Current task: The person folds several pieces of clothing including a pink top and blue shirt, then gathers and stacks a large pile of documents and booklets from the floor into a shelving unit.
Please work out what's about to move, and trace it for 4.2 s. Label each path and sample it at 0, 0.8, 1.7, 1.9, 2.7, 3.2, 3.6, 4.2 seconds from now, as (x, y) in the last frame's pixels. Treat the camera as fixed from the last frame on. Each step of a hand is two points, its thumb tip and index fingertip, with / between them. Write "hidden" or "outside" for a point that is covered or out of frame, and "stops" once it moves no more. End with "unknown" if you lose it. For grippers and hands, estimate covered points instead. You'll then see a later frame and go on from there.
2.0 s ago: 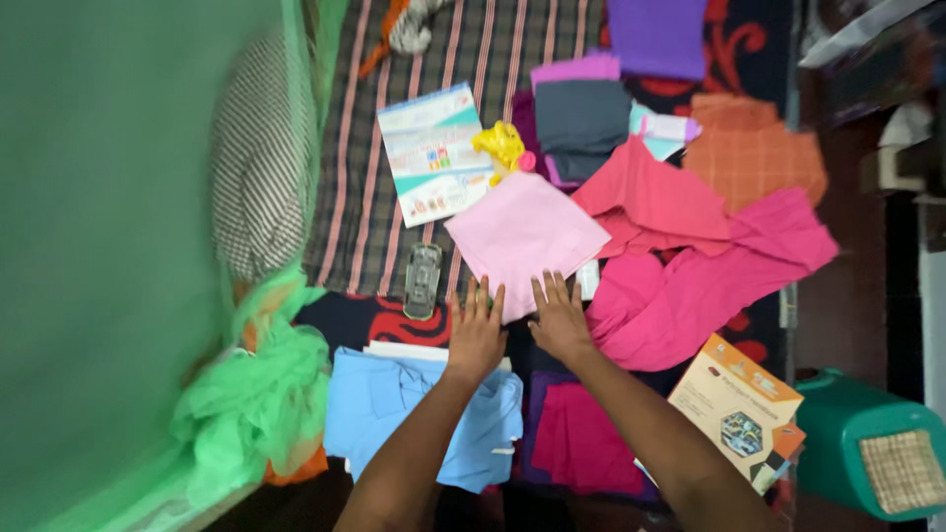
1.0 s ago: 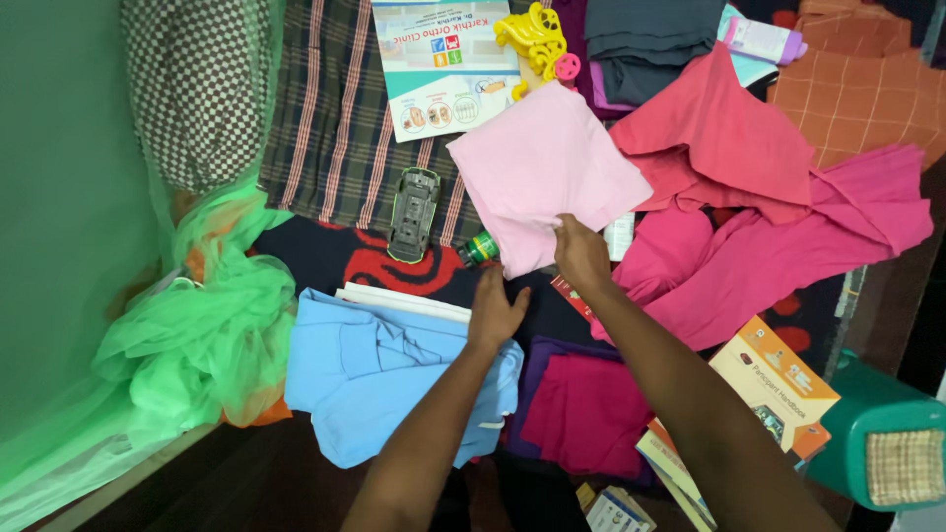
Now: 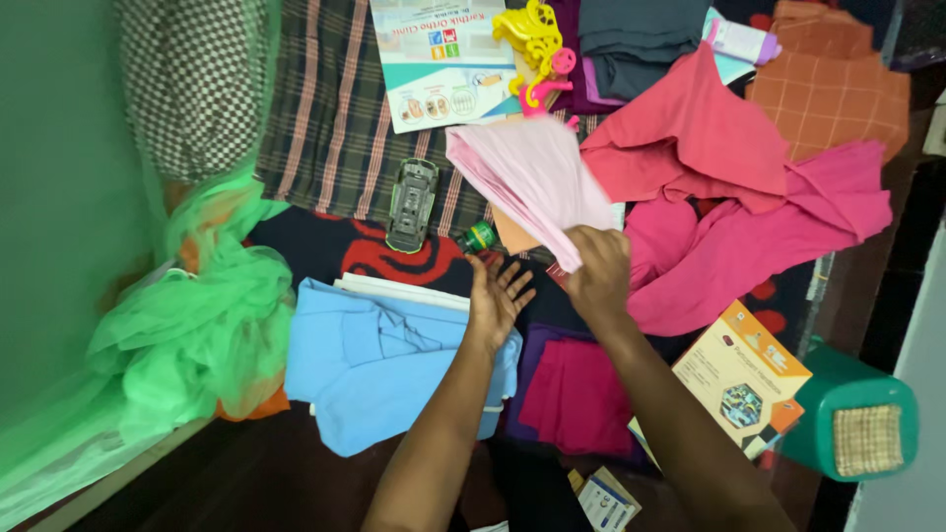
left hand: (468, 260)/(500, 256) (508, 368)/(506, 316) (680, 497)/(681, 415) outside/(719, 453) (373, 493)/(502, 392) (433, 468)/(522, 386) (436, 470)/(520, 391) (440, 459)/(520, 385)
right hand: (581, 265)/(567, 237) (716, 501)/(681, 485) outside/(774, 409) (702, 400)/(720, 322) (729, 497)/(697, 397) (696, 451)/(725, 390) (672, 368)/(660, 372) (774, 476)/(775, 428)

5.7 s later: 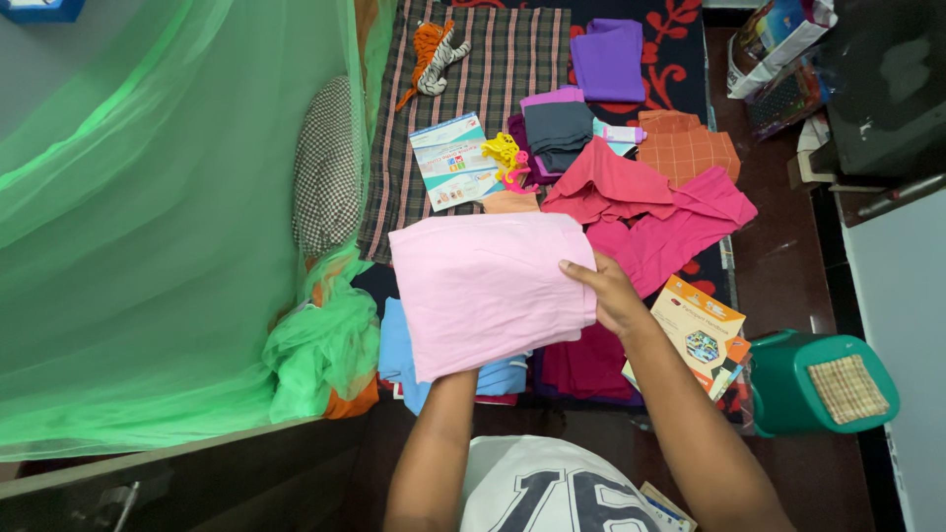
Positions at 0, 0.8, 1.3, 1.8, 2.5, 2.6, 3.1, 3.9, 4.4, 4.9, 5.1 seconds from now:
light pink garment: (494, 291) (503, 293) (506, 295) (557, 271) (537, 321) (541, 314) (514, 322) (465, 302) (463, 307) (428, 299) (402, 290)
left hand: (448, 267)/(480, 246) (450, 264)/(479, 244) (461, 271)/(488, 252) (521, 287)/(527, 276) (470, 298)/(476, 295) (467, 303)/(462, 296) (402, 323)/(375, 308) (395, 331)/(394, 345) (389, 337)/(389, 348) (393, 340)/(398, 344) (387, 316)/(398, 316)
right hand: (566, 266)/(556, 254) (561, 267)/(554, 248) (564, 278)/(548, 277) (542, 303)/(551, 279) (608, 298)/(607, 286) (632, 294)/(635, 279) (646, 288)/(653, 281) (576, 303)/(584, 300) (575, 310)/(583, 308) (500, 320)/(509, 311) (413, 327)/(415, 310)

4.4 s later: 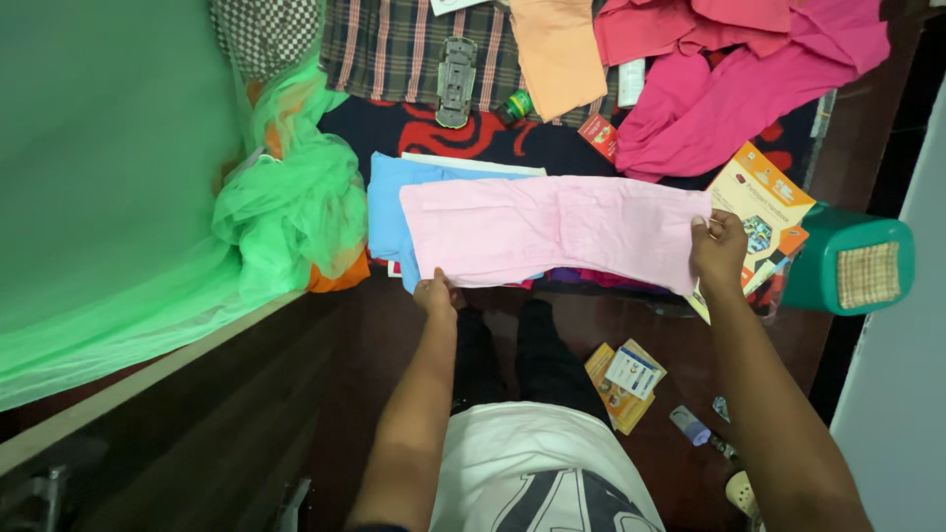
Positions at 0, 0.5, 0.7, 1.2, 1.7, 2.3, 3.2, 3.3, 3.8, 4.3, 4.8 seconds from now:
light pink garment: (556, 231) (516, 228) (480, 220) (476, 217) (499, 263) (603, 347) (628, 224) (624, 238) stops
stack of booklets with orange handbook on top: (758, 219) (758, 219) (758, 219) (758, 219) (758, 219) (758, 219) (758, 219) (758, 219) (758, 219) (729, 226) (724, 228)
left hand: (440, 263)/(440, 276) (451, 271)/(455, 273) (443, 244)/(452, 239) (431, 245)/(403, 239) (448, 248)/(489, 230) (538, 287)/(569, 284) (595, 260)/(578, 212) (594, 267)/(597, 207) (583, 265)/(600, 203) (688, 238)/(664, 200) (684, 233)/(655, 205)
right hand: (696, 219)/(706, 216) (604, 243)/(615, 230) (489, 261)/(487, 237) (534, 234)/(547, 221) (461, 389)/(459, 352) (648, 318)/(639, 300) (632, 240)/(658, 207) (613, 236)/(634, 202) (622, 228)/(642, 201) (714, 273)/(719, 275) (694, 282)/(703, 288)

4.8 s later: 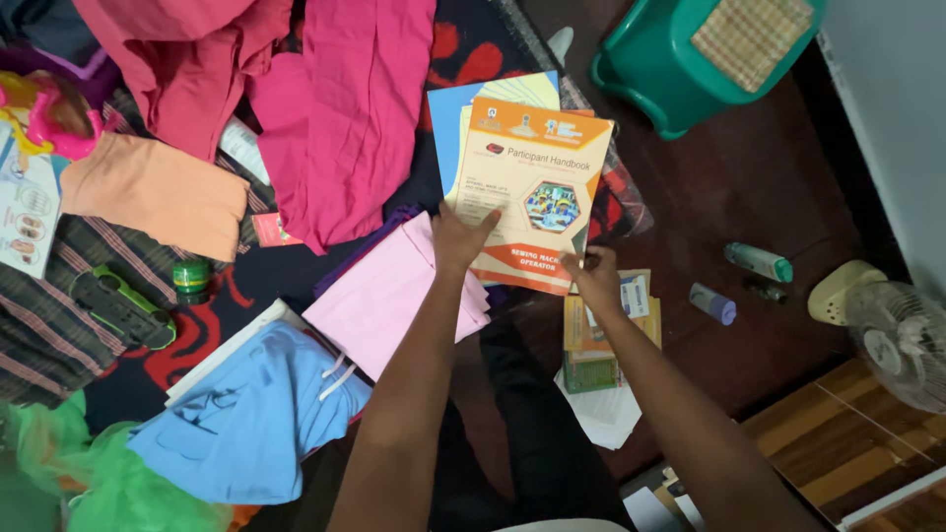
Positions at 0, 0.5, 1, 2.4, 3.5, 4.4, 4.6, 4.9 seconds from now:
stack of booklets with orange handbook on top: (526, 192) (536, 205) (580, 173) (536, 185) (659, 231) stops
hot pink leggings: (347, 118) (347, 118) (347, 118) (347, 118) (408, 217) (304, 320) (254, 353) (292, 352)
left hand: (500, 215)/(455, 197) (502, 216)/(481, 207) (506, 212)/(474, 185) (485, 223)/(459, 209) (429, 410)/(423, 366) (247, 375)/(227, 358) (159, 457)/(159, 430) (188, 442)/(191, 427)
right hand: (562, 258)/(584, 255) (582, 221)/(585, 214) (611, 220)/(637, 192) (520, 225)/(536, 179) (517, 219)/(466, 203) (354, 397)/(339, 374) (405, 301)/(438, 270) (384, 249)/(392, 239)

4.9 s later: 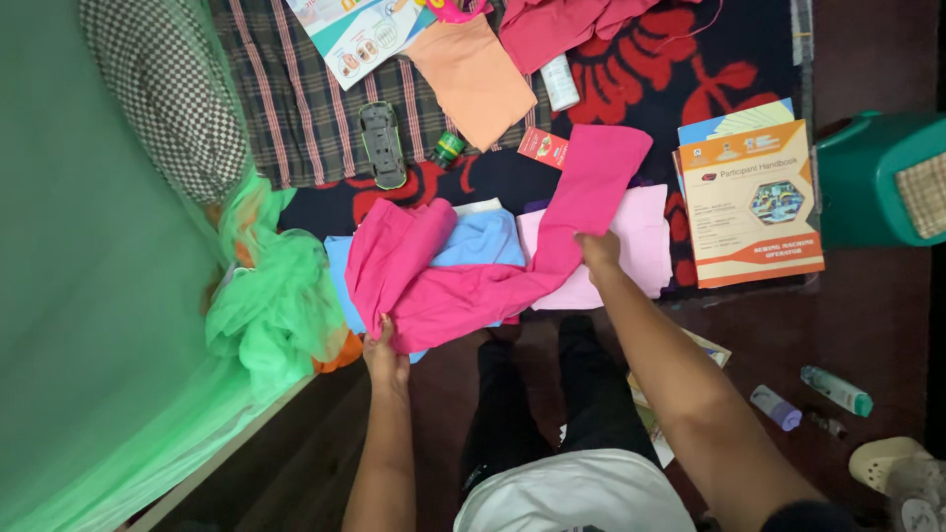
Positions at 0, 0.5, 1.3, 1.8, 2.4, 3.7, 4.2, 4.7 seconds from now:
hot pink leggings: (480, 281) (580, 287) (645, 307) (671, 267) (695, 287) (695, 376) (679, 350) (641, 337)
left hand: (384, 313)/(381, 304) (433, 312)/(432, 300) (589, 327)/(582, 298) (625, 285)/(553, 221) (646, 304)/(637, 234) (730, 448)/(687, 367) (629, 327)/(621, 295) (572, 295)/(575, 285)
right hand: (575, 232)/(579, 227) (744, 233)/(761, 199) (638, 376)/(667, 305) (683, 267)/(690, 252) (718, 284)/(719, 251) (775, 312)/(754, 323) (725, 320)/(739, 303) (686, 298)/(680, 277)

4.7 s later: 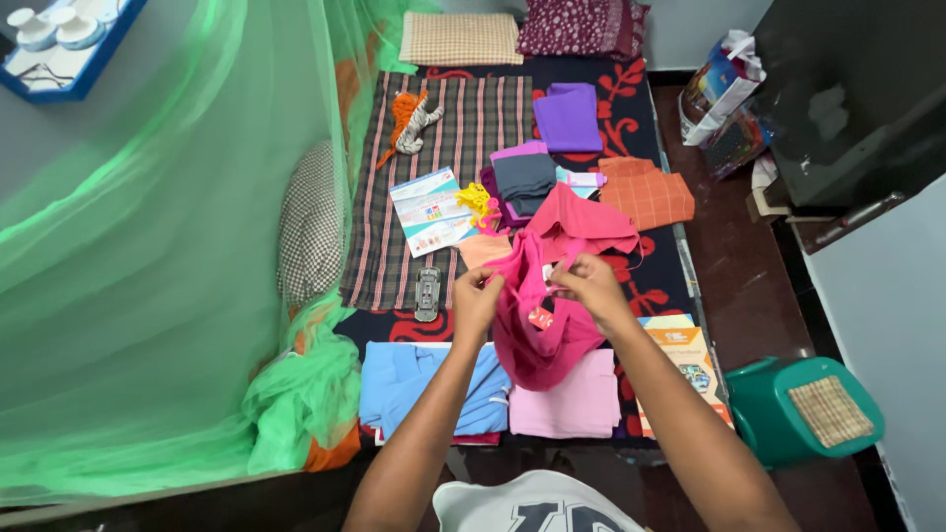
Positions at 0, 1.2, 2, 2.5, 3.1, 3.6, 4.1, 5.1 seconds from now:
hot pink leggings: (540, 310) (546, 278) (579, 241) (525, 351) (537, 326) (532, 334) (535, 354) (536, 313)
left hand: (502, 275)/(504, 274) (544, 224)/(499, 192) (472, 245)/(446, 189) (357, 359)/(333, 343) (467, 329)/(458, 300) (503, 335)/(481, 305) (573, 362)/(564, 332) (515, 315)/(514, 300)
right hand: (553, 266)/(555, 267) (548, 246)/(550, 221) (699, 244)/(708, 238) (568, 411)/(565, 376) (484, 330)/(499, 304) (651, 347)/(674, 357) (674, 369)/(674, 364) (593, 348)/(602, 340)

